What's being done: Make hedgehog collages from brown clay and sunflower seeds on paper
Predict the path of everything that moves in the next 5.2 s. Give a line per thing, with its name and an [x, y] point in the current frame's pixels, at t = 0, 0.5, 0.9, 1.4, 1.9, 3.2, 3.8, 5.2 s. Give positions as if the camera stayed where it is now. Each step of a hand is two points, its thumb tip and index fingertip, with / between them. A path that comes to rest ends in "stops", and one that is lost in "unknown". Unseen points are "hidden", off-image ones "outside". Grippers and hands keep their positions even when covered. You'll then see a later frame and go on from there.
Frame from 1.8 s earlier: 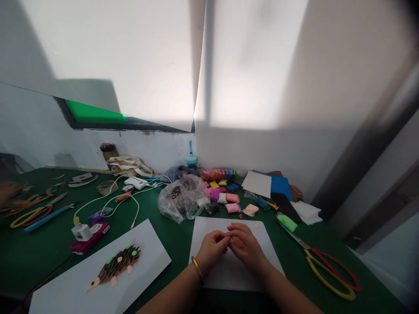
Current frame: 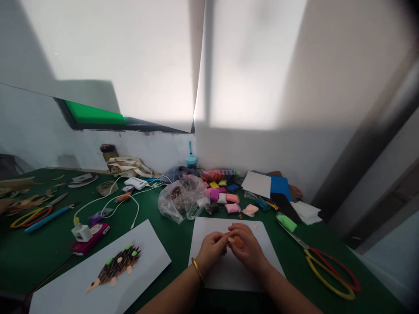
left hand: [229, 236]/[229, 245] [230, 236]/[230, 244] [229, 235]/[229, 243] [229, 235]/[229, 243] [230, 236]/[229, 244] [228, 234]/[229, 243] [230, 236]/[230, 244] [223, 229]/[227, 242]

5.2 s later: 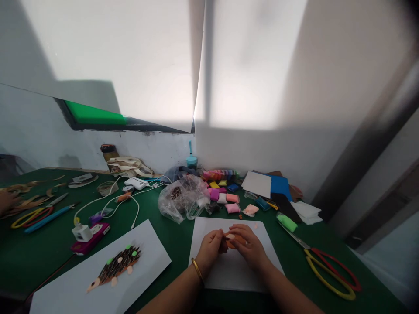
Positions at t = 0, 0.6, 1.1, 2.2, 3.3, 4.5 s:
left hand: [223, 229]/[228, 242] [228, 233]/[227, 243] [230, 235]/[230, 244] [228, 233]/[228, 245] [230, 239]/[230, 238] [220, 238]/[219, 241]
right hand: [232, 240]/[229, 233] [232, 238]/[230, 237] [232, 239]/[230, 238] [233, 236]/[231, 240] [233, 235]/[230, 238] [247, 223]/[242, 222]

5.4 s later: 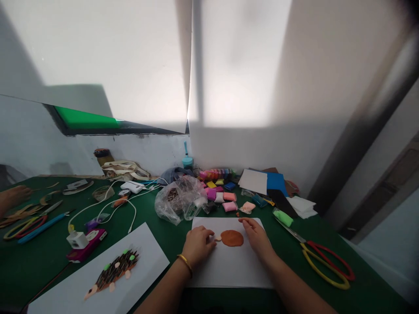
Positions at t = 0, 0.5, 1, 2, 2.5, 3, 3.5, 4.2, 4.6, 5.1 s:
right hand: [245, 220]/[240, 219] [243, 223]/[238, 222] [232, 240]/[223, 237] [231, 245]/[220, 239] [232, 245]/[220, 238] [231, 247]/[219, 238] [232, 247]/[219, 240] [231, 252]/[216, 239] [228, 247]/[218, 242] [228, 249]/[218, 244]

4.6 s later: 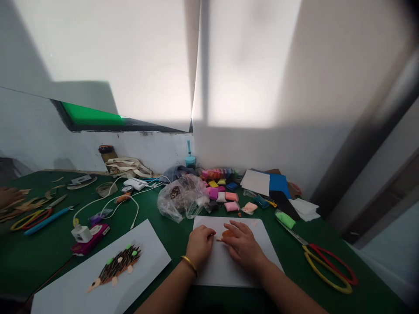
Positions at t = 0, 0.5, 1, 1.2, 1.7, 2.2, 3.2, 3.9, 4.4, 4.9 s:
left hand: [212, 236]/[217, 235] [214, 240]/[221, 236] [218, 239]/[218, 238] [216, 239]/[218, 239] [214, 240]/[217, 240] [212, 239]/[216, 239] [218, 240]/[217, 241] [219, 241]/[219, 239] [222, 238]/[221, 240] [217, 235]/[219, 234]
right hand: [231, 246]/[220, 240] [230, 248]/[220, 243] [233, 246]/[222, 239] [233, 249]/[220, 241] [232, 251]/[219, 240] [231, 251]/[218, 238] [234, 243]/[223, 234] [234, 243]/[223, 237] [240, 238]/[230, 228] [236, 250]/[221, 238]

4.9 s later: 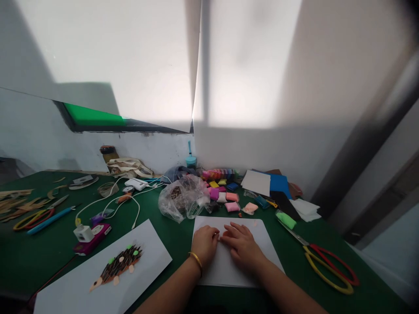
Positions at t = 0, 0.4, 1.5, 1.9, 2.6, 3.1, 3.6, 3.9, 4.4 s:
left hand: [217, 235]/[219, 234] [214, 233]/[218, 229] [217, 222]/[217, 216] [235, 229]/[236, 227] [235, 230]/[236, 230] [231, 227]/[232, 230] [217, 218]/[222, 218] [215, 218]/[215, 224] [218, 221]/[222, 223]
right hand: [236, 250]/[221, 238] [233, 251]/[219, 237] [224, 214]/[223, 214] [235, 222]/[234, 230] [233, 227]/[233, 233] [234, 227]/[236, 232] [236, 214]/[233, 215] [233, 214]/[232, 215] [238, 225]/[232, 221]

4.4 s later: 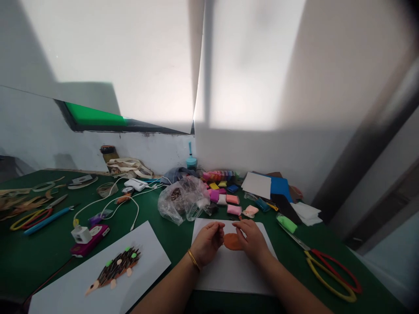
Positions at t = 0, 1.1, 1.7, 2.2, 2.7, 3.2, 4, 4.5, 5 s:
tiny black clay bead: hidden [232, 231] [226, 232] [224, 233] [223, 238] [221, 240] stops
left hand: [218, 224]/[222, 226] [221, 227]/[222, 230] [222, 228]/[223, 233] [223, 229]/[221, 235] [211, 218]/[214, 229] [211, 218]/[214, 229] [211, 218]/[214, 229] [211, 219]/[214, 229] [209, 240]/[215, 239]
right hand: [239, 228]/[232, 225] [236, 234]/[229, 229] [230, 235]/[226, 231] [227, 233]/[224, 232] [225, 237]/[224, 239] [222, 239]/[221, 240] [220, 241]/[221, 242] [229, 241]/[223, 239] [231, 246]/[221, 243]

